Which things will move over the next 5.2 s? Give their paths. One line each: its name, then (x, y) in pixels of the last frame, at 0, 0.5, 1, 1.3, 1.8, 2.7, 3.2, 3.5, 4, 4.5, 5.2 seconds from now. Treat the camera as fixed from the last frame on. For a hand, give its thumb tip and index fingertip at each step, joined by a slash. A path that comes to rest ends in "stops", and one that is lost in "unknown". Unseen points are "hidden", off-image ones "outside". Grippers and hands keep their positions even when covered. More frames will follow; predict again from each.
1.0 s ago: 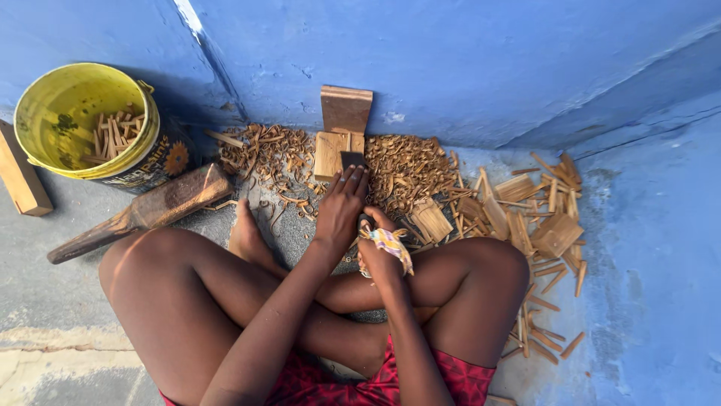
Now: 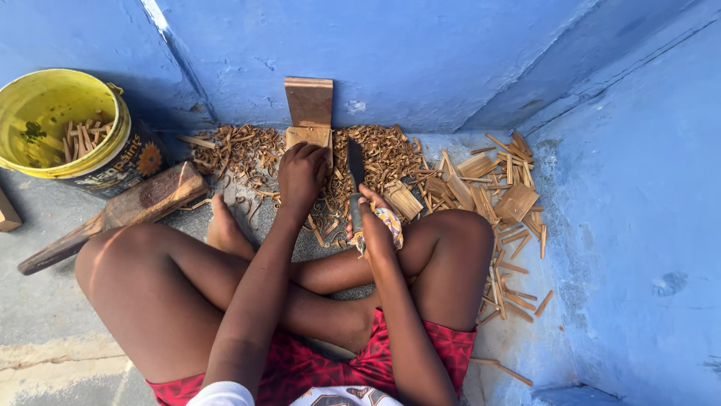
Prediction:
wide flat chisel: (356, 189) (341, 189) (362, 184) (354, 189) (353, 193) (349, 195) (350, 198) (348, 197) (340, 198) (334, 203) (329, 181)
left hand: (324, 163)/(324, 149) (321, 160)/(319, 153) (323, 163)/(324, 147) (324, 161)/(323, 150) (320, 157)/(317, 154) (317, 156)/(309, 157) (321, 155)/(310, 159) (325, 160)/(309, 153) (331, 197)/(316, 155) (323, 194)/(330, 159) (315, 171)/(327, 135)
right hand: (363, 200)/(360, 185) (342, 199)/(344, 186) (364, 190)/(366, 178) (358, 200)/(357, 186) (358, 201)/(355, 190) (356, 205)/(352, 192) (357, 205)/(354, 193) (355, 206)/(352, 193) (344, 223)/(345, 199) (337, 227)/(339, 198) (330, 205)/(332, 176)

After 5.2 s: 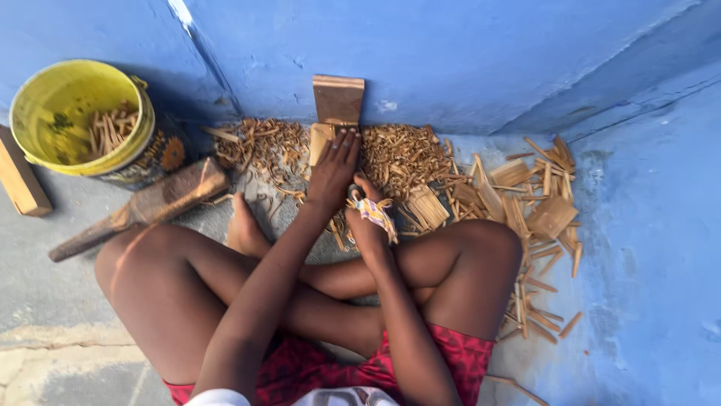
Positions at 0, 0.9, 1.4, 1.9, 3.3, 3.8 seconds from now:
wide flat chisel: (354, 184) (370, 206) (367, 206) (365, 212) (395, 192) (389, 214)
thin wooden stick: hidden (349, 142) (351, 141) (352, 142) (355, 123) (359, 111)
left hand: (340, 173)/(355, 136) (348, 161)/(344, 153) (343, 163)/(336, 155) (360, 196)/(366, 167) (348, 141)/(344, 139) (354, 131)/(354, 126)
right hand: (354, 209)/(358, 179) (374, 216)/(373, 201) (372, 219)/(369, 202) (367, 220)/(367, 207) (402, 210)/(400, 191) (398, 248)/(397, 206)

